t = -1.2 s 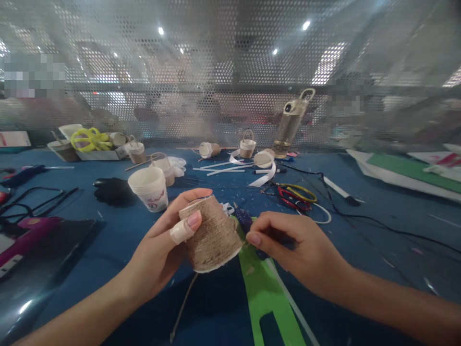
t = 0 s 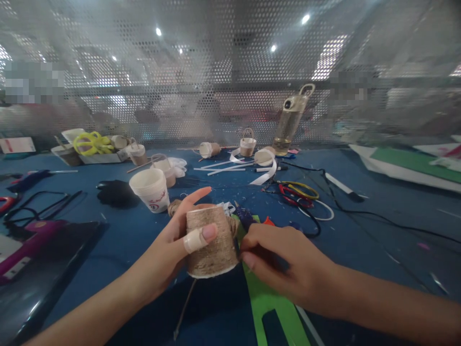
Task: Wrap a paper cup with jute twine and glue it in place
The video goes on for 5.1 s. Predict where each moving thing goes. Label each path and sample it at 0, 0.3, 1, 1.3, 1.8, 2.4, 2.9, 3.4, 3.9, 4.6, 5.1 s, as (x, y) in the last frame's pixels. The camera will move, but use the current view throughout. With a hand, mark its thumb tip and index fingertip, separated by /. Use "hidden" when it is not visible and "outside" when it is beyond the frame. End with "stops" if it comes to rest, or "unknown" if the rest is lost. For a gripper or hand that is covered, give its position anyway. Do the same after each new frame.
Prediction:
twine-wrapped paper cup: (211, 241) (209, 238) (189, 244) (185, 278) (191, 276) (203, 230) (200, 224) (201, 221) (203, 225) (204, 226) (202, 222)
long roll of jute twine: (233, 227) (233, 227) (233, 227) (234, 231) (205, 187) stops
blue hot glue gun: (249, 220) (249, 220) (249, 220) (249, 220) (254, 231) (263, 237) (282, 214) (305, 251) (305, 259) (310, 273) (307, 264)
left hand: (222, 216)/(208, 190) (218, 212)/(206, 191) (184, 211)/(208, 183) (174, 247)/(222, 196) (179, 248)/(226, 200) (205, 203)/(210, 195) (204, 199)/(206, 192) (196, 194)/(209, 191) (194, 199)/(209, 190) (206, 199)/(208, 191) (217, 220)/(194, 198)
right hand: (246, 255)/(253, 267) (245, 259)/(250, 268) (246, 245)/(238, 251) (239, 246)/(226, 249) (262, 225)/(245, 225) (277, 242)/(265, 233) (276, 219)/(276, 212) (276, 254)/(295, 261) (274, 262)/(294, 268) (279, 267)/(303, 270) (279, 255)/(299, 261)

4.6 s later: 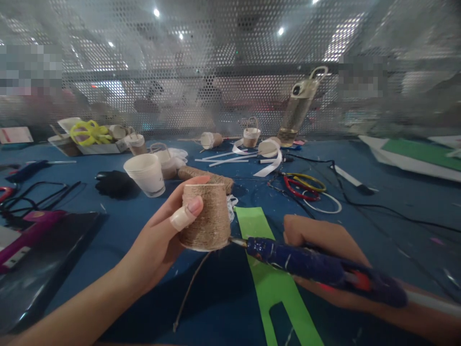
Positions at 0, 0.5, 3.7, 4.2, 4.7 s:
blue hot glue gun: (323, 269) (318, 258) hidden (324, 273) (328, 278)
left hand: (208, 188)/(210, 181) (221, 211)/(195, 188) (213, 207)/(201, 177) (209, 202)/(203, 178) (199, 200)/(204, 180)
right hand: (285, 261)/(311, 265) (284, 248)/(307, 255) unknown

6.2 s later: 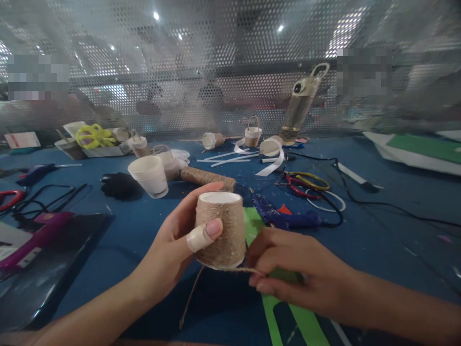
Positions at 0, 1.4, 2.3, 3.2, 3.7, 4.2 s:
twine-wrapped paper cup: (220, 231) (230, 242) (232, 241) (233, 237) (234, 238) (232, 235)
left hand: (230, 214)/(222, 188) (238, 225)/(231, 196) (242, 229)/(232, 196) (253, 240)/(234, 198) (260, 259)/(231, 197) (258, 251)/(229, 196)
right hand: (253, 288)/(254, 288) (260, 263)/(273, 284) (260, 263)/(272, 279) (260, 255)/(269, 270) stops

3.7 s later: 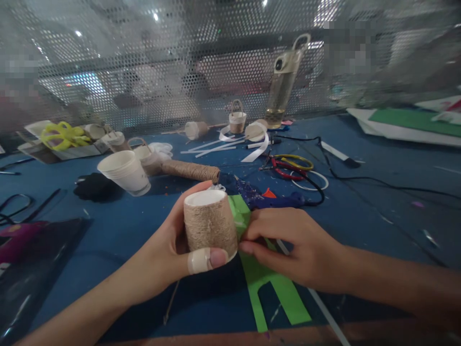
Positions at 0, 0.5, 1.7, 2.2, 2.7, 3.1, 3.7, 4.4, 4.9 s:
twine-wrapped paper cup: (211, 229) (210, 226) (213, 232) (214, 235) (215, 237) (215, 237) (216, 237) (223, 247) (216, 237)
left hand: (233, 248)/(210, 186) (231, 240)/(209, 186) (231, 247)/(216, 190) (237, 254)/(217, 192) (230, 268)/(221, 193) (236, 260)/(220, 192) (231, 268)/(222, 192) (230, 292)/(236, 204) (239, 267)/(221, 192)
right hand: (241, 242)/(251, 256) (238, 240)/(251, 253) (239, 250)/(249, 261) (240, 254)/(251, 266) (240, 255)/(248, 266) (240, 256)/(249, 267) (240, 256)/(245, 266) (239, 268)/(242, 273) (241, 259)/(246, 266)

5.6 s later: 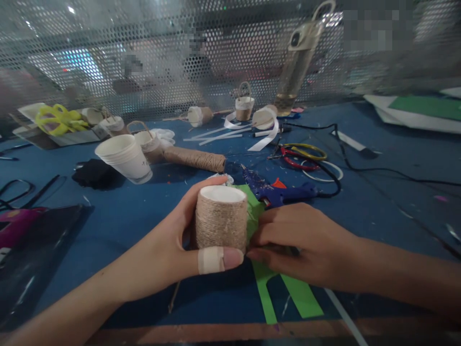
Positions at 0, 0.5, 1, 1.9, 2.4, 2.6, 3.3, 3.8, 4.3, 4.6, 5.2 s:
twine-wrapped paper cup: (221, 226) (222, 226) (222, 226) (222, 227) (224, 229) (223, 228) (224, 228) (228, 232) (230, 235) (232, 237) (233, 238)
left hand: (248, 248)/(225, 180) (250, 249)/(226, 181) (247, 254)/(226, 182) (252, 249)/(228, 181) (247, 260)/(228, 182) (252, 254)/(228, 181) (257, 250)/(229, 181) (248, 269)/(236, 186) (242, 271)/(241, 189) (240, 273)/(242, 191) (241, 276)/(244, 194)
right hand: (246, 252)/(261, 260) (245, 250)/(261, 261) (246, 248)/(262, 259) (247, 248)/(256, 256) (246, 248)/(254, 253) (245, 248)/(255, 253) (245, 251)/(250, 253) (245, 254)/(243, 253) (244, 256)/(246, 258) (247, 255)/(251, 260) (246, 258)/(252, 260)

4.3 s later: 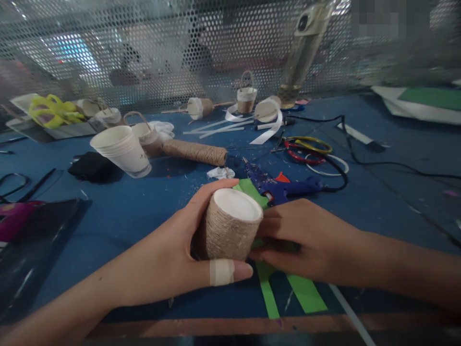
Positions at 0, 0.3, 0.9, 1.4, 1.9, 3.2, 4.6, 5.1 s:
left hand: (245, 266)/(244, 182) (243, 269)/(245, 185) (243, 271)/(248, 187) (242, 277)/(249, 188) (241, 280)/(248, 189) (241, 273)/(247, 186) (237, 273)/(242, 179) (240, 268)/(249, 188)
right hand: (246, 251)/(248, 253) (250, 250)/(253, 255) (249, 253)/(254, 255) (248, 251)/(254, 255) (249, 252)/(250, 254) (244, 256)/(258, 254) (247, 247)/(250, 247) (247, 243)/(243, 246)

